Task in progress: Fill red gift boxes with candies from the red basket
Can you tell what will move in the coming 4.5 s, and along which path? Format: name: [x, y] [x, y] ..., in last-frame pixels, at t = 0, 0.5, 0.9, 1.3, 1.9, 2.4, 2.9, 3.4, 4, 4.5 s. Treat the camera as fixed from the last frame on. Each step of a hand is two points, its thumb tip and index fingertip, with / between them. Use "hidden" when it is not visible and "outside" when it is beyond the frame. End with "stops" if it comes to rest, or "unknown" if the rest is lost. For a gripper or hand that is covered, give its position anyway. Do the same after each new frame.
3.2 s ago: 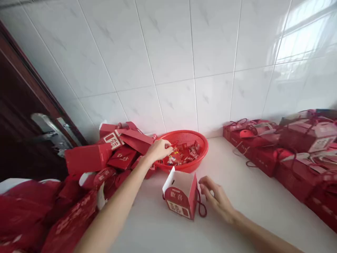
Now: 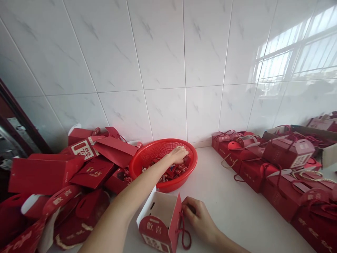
bunch of pink and red candy packets: hidden hidden hidden [181, 148] [173, 153] stops
left hand: [181, 160]/[188, 158] [186, 161]/[180, 163] [181, 166]/[179, 162] [181, 154]/[182, 147] [170, 160]/[170, 150] [157, 157]/[161, 150] [154, 156]/[153, 158] [161, 160]/[159, 162] [158, 167]/[161, 162] [165, 158]/[165, 155]
right hand: [182, 205]/[183, 215] [182, 207]/[183, 215] [182, 206]/[183, 214] [184, 200]/[183, 207] [170, 154]/[173, 154] [174, 150]/[176, 150] stops

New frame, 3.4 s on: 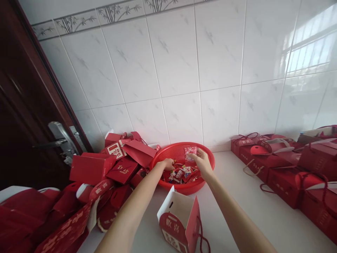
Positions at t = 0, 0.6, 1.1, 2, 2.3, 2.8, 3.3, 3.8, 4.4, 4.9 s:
bunch of pink and red candy packets: [190, 153] [190, 153] [190, 153] [196, 154] [197, 152] stops
left hand: [177, 161]/[176, 164] [175, 169]/[178, 164] [181, 160]/[181, 157] [192, 150]/[194, 150] [186, 152]/[190, 156] [168, 175]/[171, 175] [170, 172]/[172, 172] [175, 158]/[177, 155] [183, 151]/[185, 149] [176, 163]/[177, 160]
right hand: [188, 153]/[190, 153] [188, 153]/[191, 155] [189, 153]/[191, 154] [195, 149]/[196, 151] [191, 150]/[193, 149] stops

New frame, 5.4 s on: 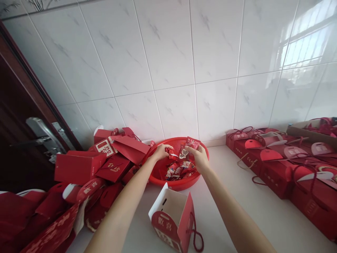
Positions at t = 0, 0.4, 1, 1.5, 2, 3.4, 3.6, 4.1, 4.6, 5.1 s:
red gift box with double-happiness label and red cord handles: [172, 219] [172, 219] [172, 219] [172, 219] [172, 219] [175, 223] [174, 225] [175, 225] [176, 226] [174, 230]
bunch of pink and red candy packets: [190, 146] [190, 146] [190, 145] [183, 149] [181, 162] [164, 183] [161, 197] [164, 189] [168, 190] [167, 205]
red and white candy packet: hidden [168, 143] [171, 142] [159, 152] [165, 193] hidden hidden hidden hidden hidden
right hand: [184, 145]/[188, 145] [185, 145]/[188, 145] [185, 144]/[187, 144] [176, 149]/[177, 148] [169, 166]/[172, 162] [153, 183]/[183, 187] [153, 206]/[176, 205] [167, 193]/[171, 191] [172, 191]/[163, 180] [172, 209]/[166, 212]

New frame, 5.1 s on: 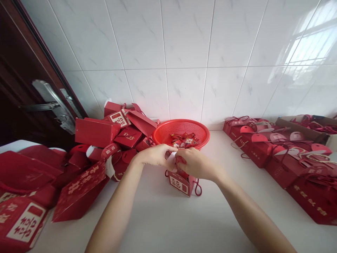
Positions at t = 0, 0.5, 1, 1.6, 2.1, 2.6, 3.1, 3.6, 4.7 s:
red gift box with double-happiness label and red cord handles: [183, 178] [183, 178] [184, 176] [185, 175] [184, 173] [187, 171] [189, 175] [194, 177] [205, 172]
bunch of pink and red candy packets: [180, 162] [183, 168] hidden hidden hidden hidden hidden hidden hidden
left hand: [178, 173]/[185, 161] [178, 173]/[183, 155] [182, 173]/[187, 150] [186, 164]/[188, 144] [182, 169]/[182, 149] [185, 166]/[182, 160] [186, 167]/[184, 160] [186, 152]/[184, 148] [199, 161]/[199, 162]
right hand: [184, 163]/[179, 166] [185, 162]/[186, 168] [198, 175]/[180, 157] [188, 163]/[186, 154] [193, 164]/[190, 163] [198, 162]/[200, 162] [208, 151]/[209, 156] [193, 156]/[195, 156] [198, 156]/[202, 155]

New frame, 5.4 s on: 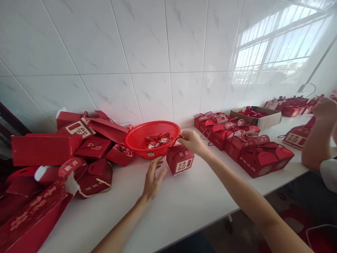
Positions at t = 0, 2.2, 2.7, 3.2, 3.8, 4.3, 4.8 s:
red gift box with double-happiness label and red cord handles: [180, 159] hidden [249, 119] hidden hidden hidden hidden
dark red gift box with gold rope handles: [94, 178] [94, 178] [94, 178] [94, 178] [94, 178] [96, 179] [154, 178]
left hand: [165, 167]/[164, 158] [172, 176]/[174, 178] [172, 176]/[174, 179] [171, 179]/[175, 180] [77, 184]/[80, 178] [90, 175]/[92, 167] [146, 166]/[148, 156]

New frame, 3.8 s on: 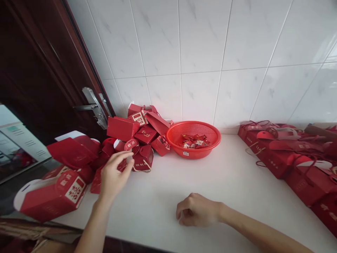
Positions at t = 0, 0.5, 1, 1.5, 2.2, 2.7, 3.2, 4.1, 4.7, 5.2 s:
dark red gift box with gold rope handles: [143, 158] [143, 158] [187, 176] [192, 177] [187, 177] [187, 185] [185, 187] [185, 185] [190, 176] [187, 170]
left hand: [134, 158]/[136, 155] [141, 153]/[142, 147] [182, 162]/[185, 153] [178, 163]/[185, 160] [173, 164]/[183, 158] [184, 167]/[186, 160] [181, 175]/[185, 162] [178, 189]/[188, 179] [186, 180]/[180, 180] [193, 146]/[194, 150]
right hand: [183, 225]/[178, 225] [183, 216]/[180, 219] [197, 173]/[197, 163] [202, 167]/[205, 164] [204, 175]/[198, 170] [196, 180]/[194, 163] [197, 171]/[194, 164] [197, 173]/[195, 163] [206, 162]/[201, 158] [205, 133]/[203, 134]

